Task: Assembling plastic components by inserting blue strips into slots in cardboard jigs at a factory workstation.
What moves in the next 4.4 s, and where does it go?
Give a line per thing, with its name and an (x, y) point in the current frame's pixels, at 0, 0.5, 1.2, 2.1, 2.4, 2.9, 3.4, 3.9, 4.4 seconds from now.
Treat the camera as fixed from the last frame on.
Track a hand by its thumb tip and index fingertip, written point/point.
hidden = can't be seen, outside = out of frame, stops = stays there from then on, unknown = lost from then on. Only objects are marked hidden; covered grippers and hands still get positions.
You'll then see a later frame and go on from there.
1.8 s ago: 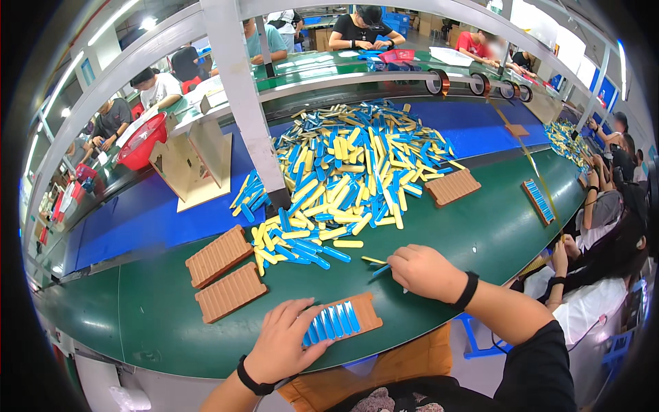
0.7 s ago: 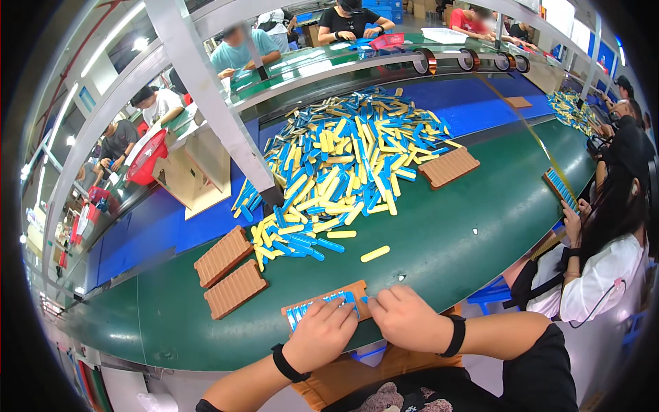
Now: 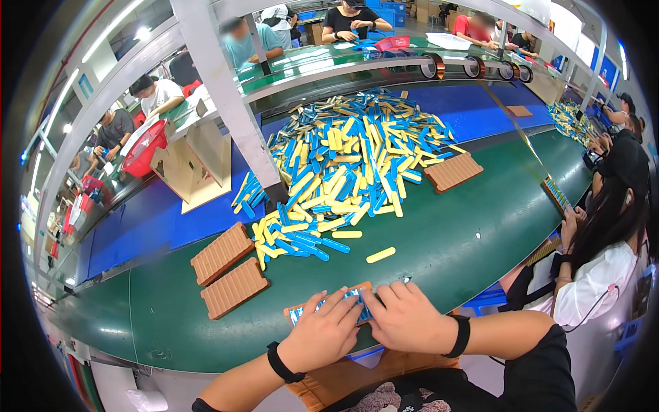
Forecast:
brown slotted jig: (329, 306) (333, 309) (442, 261) (499, 214) stops
brown slotted jig: (453, 172) (453, 172) (453, 172) (453, 172) (453, 172) (449, 186) (389, 261) (347, 298) (349, 296)
blue strip with yellow backing: (364, 302) (366, 302) (464, 242) hidden hidden hidden hidden hidden hidden
blue strip with yellow backing: (380, 254) (380, 254) (380, 254) (375, 265) (373, 268) (339, 289) (315, 307) (322, 311) (316, 309)
left hand: (354, 330)/(358, 308) (350, 338)/(349, 305) (428, 294)/(425, 249) (414, 259)/(411, 242) (366, 274)/(361, 268) (335, 292)/(329, 286) (320, 312)/(320, 304) (321, 333)/(325, 319) (324, 338)/(319, 311)
right hand: (377, 321)/(374, 294) (386, 324)/(377, 303) (450, 319)/(453, 313) (442, 319)/(443, 312) (418, 247)/(430, 211) (413, 224)/(437, 196) (353, 318)/(367, 277) (372, 340)/(362, 307) (374, 334)/(366, 303)

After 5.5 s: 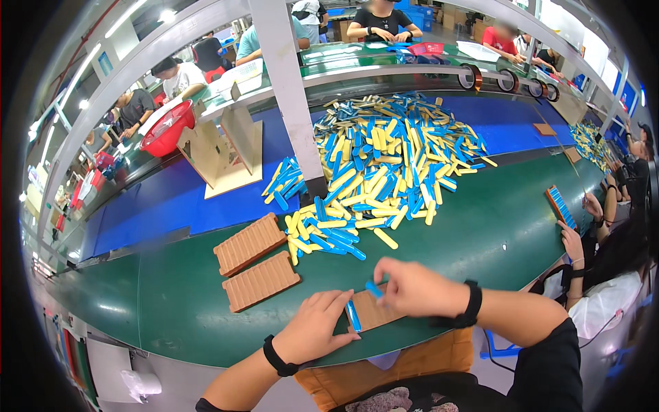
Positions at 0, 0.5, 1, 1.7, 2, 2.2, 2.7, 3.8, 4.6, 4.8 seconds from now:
blue strip with yellow backing: (375, 290) (364, 312) (364, 312) hidden hidden hidden hidden hidden hidden hidden
small bunch of blue strips: hidden hidden (375, 210) (377, 307) (374, 312) (383, 308) (406, 298) (384, 306) (398, 304) (393, 301)
left hand: (355, 339)/(350, 292) (363, 346)/(360, 301) (364, 366)/(367, 322) (370, 353)/(369, 327) (375, 339)/(370, 319) (372, 326)/(369, 316) (352, 317)/(361, 311) (369, 350)/(366, 312) (375, 356)/(383, 313) (374, 359)/(381, 314)
right hand: (378, 298)/(380, 280) (383, 277)/(389, 263) (381, 218)/(378, 214) (388, 313)/(377, 303) (386, 316)/(377, 304) (393, 320)/(385, 308) (401, 306)/(403, 300) (378, 305)/(381, 294) (397, 293)/(397, 280) (402, 309)/(400, 298)

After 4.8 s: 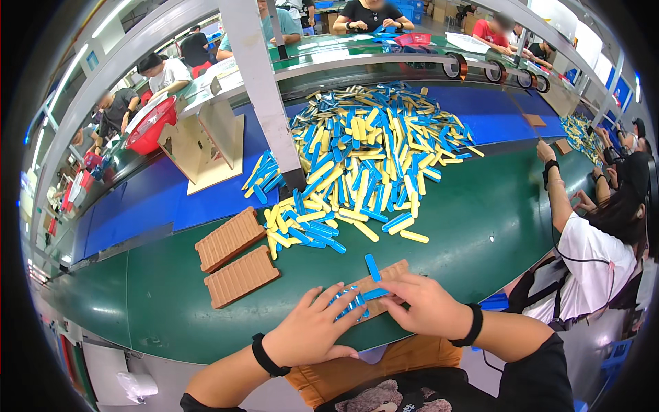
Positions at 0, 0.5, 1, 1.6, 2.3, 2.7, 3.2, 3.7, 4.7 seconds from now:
blue strip with yellow backing: (373, 268) (373, 268) (373, 268) (380, 281) (376, 289) (374, 294) (376, 293) hidden hidden
left hand: (357, 354)/(362, 309) (345, 360)/(337, 321) (347, 355)/(339, 315) (355, 351)/(352, 308) (352, 352)/(341, 309) (352, 354)/(341, 310) (353, 353)/(344, 308) (377, 340)/(374, 300) (357, 323)/(357, 279)
right hand: (384, 303)/(382, 291) (375, 323)/(375, 310) (376, 324)/(376, 305) (393, 331)/(380, 297) (395, 309)/(384, 297) (377, 331)/(374, 301) (387, 304)/(387, 266) (423, 247)/(422, 242) (394, 302)/(389, 293)

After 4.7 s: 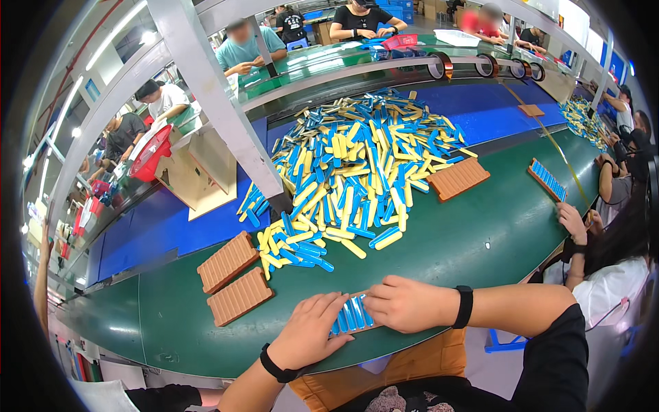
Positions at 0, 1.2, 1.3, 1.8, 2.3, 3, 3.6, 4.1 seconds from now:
blue strip with yellow backing: hidden (392, 302) (392, 300) (395, 244) (408, 241) (407, 302) (396, 309) (388, 303)
blue strip with yellow backing: hidden (362, 301) (364, 299) (369, 245) (352, 292) (365, 341) (370, 314) (370, 308)
left hand: (349, 339)/(345, 297) (367, 306)/(365, 294) (364, 300)/(361, 293) (371, 249)/(365, 249) (354, 296)/(354, 292) (356, 348)/(353, 340) (373, 332)/(371, 324) (375, 334)/(372, 321)
right hand: (385, 318)/(380, 309) (386, 312)/(376, 299) (386, 309)/(377, 294) (387, 251)/(386, 246) (406, 246)/(403, 240) (411, 310)/(403, 302) (406, 319)/(404, 316) (403, 322)/(400, 310)

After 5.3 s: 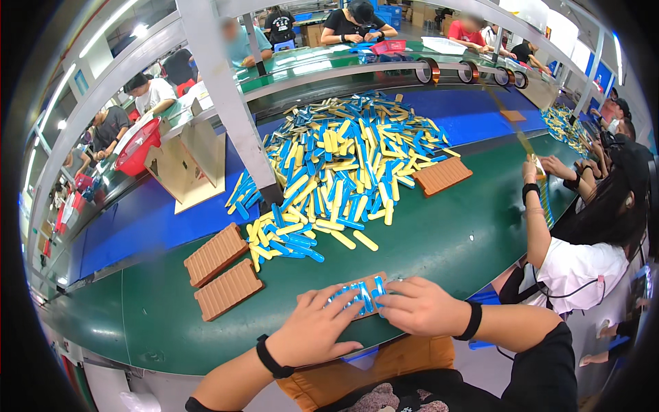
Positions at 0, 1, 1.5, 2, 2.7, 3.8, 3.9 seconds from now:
brown slotted jig: (443, 175) (443, 175) (443, 175) (443, 175) (443, 175) (446, 212) (448, 225)
brown slotted jig: (348, 300) (350, 297) (357, 301) (430, 269) (519, 198) (544, 197) (544, 197)
left hand: (356, 346)/(358, 305) (365, 341)/(362, 302) (331, 341)/(333, 294) (381, 322)/(378, 275) (501, 237)/(489, 205) (317, 359)/(311, 341) (321, 358)/(314, 340)
right hand: (393, 315)/(386, 309) (389, 320)/(378, 299) (418, 332)/(418, 315) (421, 339)/(423, 328) (416, 345)/(414, 332) (418, 249)/(431, 223) (419, 266)/(433, 237)

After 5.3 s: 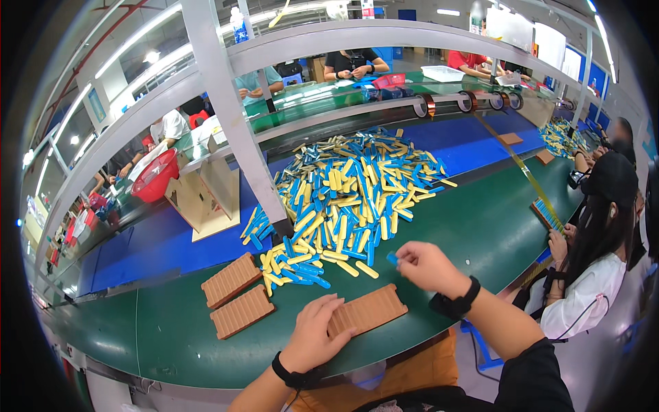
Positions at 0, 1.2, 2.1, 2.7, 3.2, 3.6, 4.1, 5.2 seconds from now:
blue strip with yellow backing: (393, 259) (332, 317) (338, 325) stops
blue strip with yellow backing: (367, 269) (367, 269) (367, 269) (367, 269) (367, 269) (369, 269) hidden (347, 321)
left hand: (354, 332)/(344, 300) (340, 359)/(335, 333) (348, 366)/(337, 331) (339, 364)/(332, 333) (338, 363)/(335, 329) (334, 358)/(328, 324) (332, 366)/(324, 335) (338, 347)/(333, 311)
right hand: (401, 264)/(401, 261) (333, 319)/(331, 313) (343, 319)/(341, 307) (358, 349)/(348, 328) (356, 336)/(351, 318) (375, 277)/(385, 274) (368, 309)/(365, 303) (374, 258)/(368, 245)

